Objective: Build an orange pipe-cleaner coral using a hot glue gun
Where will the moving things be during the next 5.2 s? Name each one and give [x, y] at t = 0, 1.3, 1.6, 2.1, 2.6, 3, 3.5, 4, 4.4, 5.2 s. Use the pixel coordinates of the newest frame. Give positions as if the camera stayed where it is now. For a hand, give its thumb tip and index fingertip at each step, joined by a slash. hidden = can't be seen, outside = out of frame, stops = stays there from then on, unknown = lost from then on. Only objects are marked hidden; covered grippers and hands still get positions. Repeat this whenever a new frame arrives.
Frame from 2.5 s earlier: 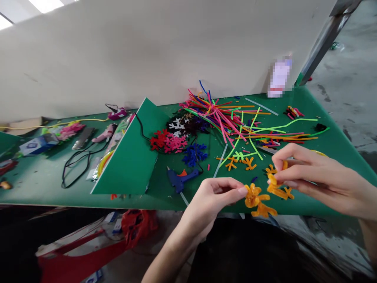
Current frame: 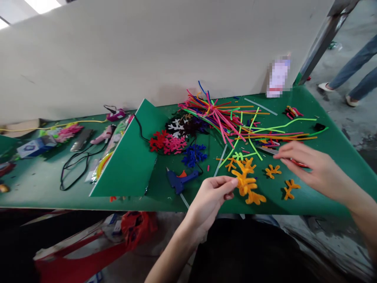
orange pipe-cleaner coral: [248, 185] [236, 189] [234, 189] [236, 191] [233, 190] [233, 191] stops
orange pipe-cleaner branch: [290, 189] [290, 189] [290, 189] [290, 189] [285, 188] [283, 192] [280, 194] [247, 199] [246, 197] [250, 194]
left hand: [242, 179]/[241, 187] [231, 186]/[234, 186] [218, 187]/[224, 184] [227, 185]/[237, 182] [223, 193]/[228, 185] [224, 195]/[225, 190] [224, 199]/[227, 196] [227, 200]/[229, 200] stops
right hand: [284, 164]/[274, 161] [229, 182]/[232, 183] [228, 181]/[225, 176] [295, 176]/[283, 169] [298, 191]/[294, 188] [295, 191]/[293, 188] [291, 198]/[285, 194] [251, 204]/[242, 198] stops

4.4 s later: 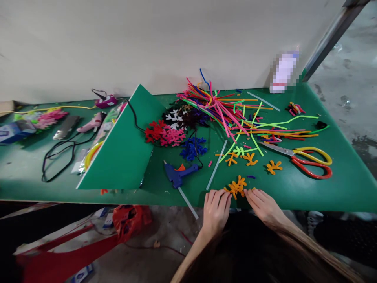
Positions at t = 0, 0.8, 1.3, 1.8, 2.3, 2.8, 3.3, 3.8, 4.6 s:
orange pipe-cleaner branch: [250, 160] [250, 160] [250, 160] [250, 160] [255, 163] [257, 182] [257, 201] [254, 215] hidden
left hand: [229, 196]/[231, 194] [228, 197]/[232, 195] [227, 198]/[232, 195] [217, 196]/[224, 191] [236, 187]/[237, 179] [260, 186]/[255, 190] [271, 213]/[262, 223] [253, 225]/[250, 229] unknown
right hand: [252, 199]/[242, 194] [255, 200]/[241, 193] [255, 199]/[241, 192] [256, 163]/[253, 160] [259, 166]/[262, 165] [267, 195]/[264, 194] [265, 205]/[264, 211] [260, 206]/[260, 214] [183, 177]/[178, 172]

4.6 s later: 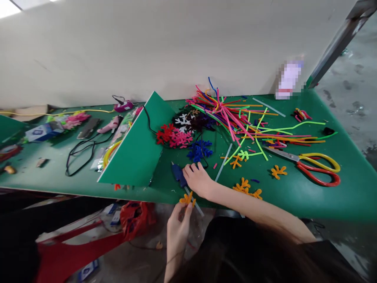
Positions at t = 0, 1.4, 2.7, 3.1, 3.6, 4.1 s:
orange pipe-cleaner branch: hidden [236, 211] [235, 211] [235, 211] [236, 212] [237, 227]
blue hot glue gun: [180, 175] [256, 183] [255, 184] [253, 183] [250, 174] [184, 174]
right hand: [189, 177]/[184, 171] [259, 191]/[257, 189] [260, 192]/[259, 191] [259, 190]/[260, 187] [257, 183]/[257, 181] [188, 166]/[184, 167]

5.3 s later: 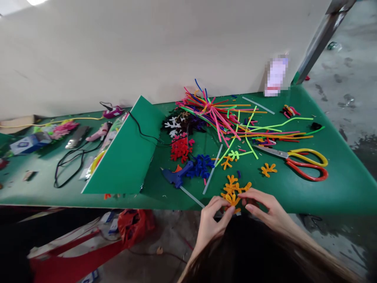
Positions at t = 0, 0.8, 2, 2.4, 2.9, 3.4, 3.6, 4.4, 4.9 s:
orange pipe-cleaner coral: [233, 189] [236, 191] [220, 190] [212, 181] [214, 183] [212, 186] [218, 188] [239, 187] [238, 188]
orange pipe-cleaner branch: [232, 201] [240, 199] hidden hidden hidden hidden hidden hidden hidden
left hand: [231, 206]/[231, 211] [228, 200]/[232, 193] [220, 204]/[230, 200] [209, 200]/[217, 197] [210, 200]/[206, 190] [209, 196]/[211, 187] [212, 197]/[217, 188] [231, 192]/[237, 186] [228, 193]/[232, 187]
right hand: [247, 206]/[238, 198] [247, 197]/[252, 204] [258, 198]/[255, 194] [219, 190]/[205, 183] [231, 173]/[215, 166] [223, 178]/[211, 175] [232, 182]/[221, 180] [257, 191]/[247, 186] [254, 187]/[247, 182]

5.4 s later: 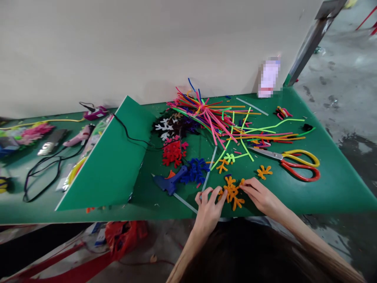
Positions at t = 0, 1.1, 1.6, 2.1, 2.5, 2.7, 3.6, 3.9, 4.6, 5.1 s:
orange pipe-cleaner branch: [265, 171] [265, 171] [263, 172] [260, 176] [258, 182] [243, 200] [252, 234] [252, 253] [257, 245] [254, 231]
left hand: [218, 198]/[227, 192] [217, 202]/[212, 198] [225, 208]/[220, 194] [184, 216]/[182, 213] [197, 217]/[186, 199] [230, 218]/[230, 205] [238, 232]/[239, 258] [245, 224]/[234, 251] [247, 241]/[249, 258] [241, 234]/[240, 254]
right hand: [247, 192]/[238, 188] [276, 184]/[266, 175] [271, 174]/[263, 168] [267, 180]/[262, 174] [263, 187]/[259, 179] [255, 206]/[246, 197] [243, 240]/[246, 242] [264, 252]/[243, 250] [258, 241]/[256, 250] [261, 244]/[244, 235]

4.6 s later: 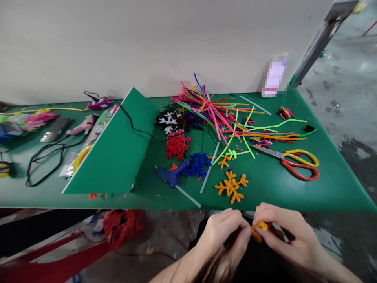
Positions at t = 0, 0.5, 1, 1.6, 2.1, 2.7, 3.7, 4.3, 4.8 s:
orange pipe-cleaner branch: [259, 230] [256, 217] [255, 224] [251, 210] [262, 237] [251, 228] [259, 171] stops
blue hot glue gun: [171, 175] [171, 175] [171, 175] [171, 175] [171, 175] [171, 175] [158, 169] [176, 159] [227, 114]
left hand: [248, 227]/[250, 243] [243, 221]/[241, 239] [253, 219]/[245, 235] [236, 210]/[237, 222] [252, 244]/[259, 249] [237, 245]/[242, 235] [162, 171]/[161, 164] [179, 161]/[183, 156] [223, 192]/[225, 180]
right hand: [259, 228]/[256, 236] [261, 232]/[246, 222] [271, 232]/[251, 224] [259, 243]/[245, 208] [258, 226]/[268, 245] [239, 235]/[252, 244] [173, 165]/[154, 153] [190, 151]/[188, 146] [235, 129]/[231, 131]

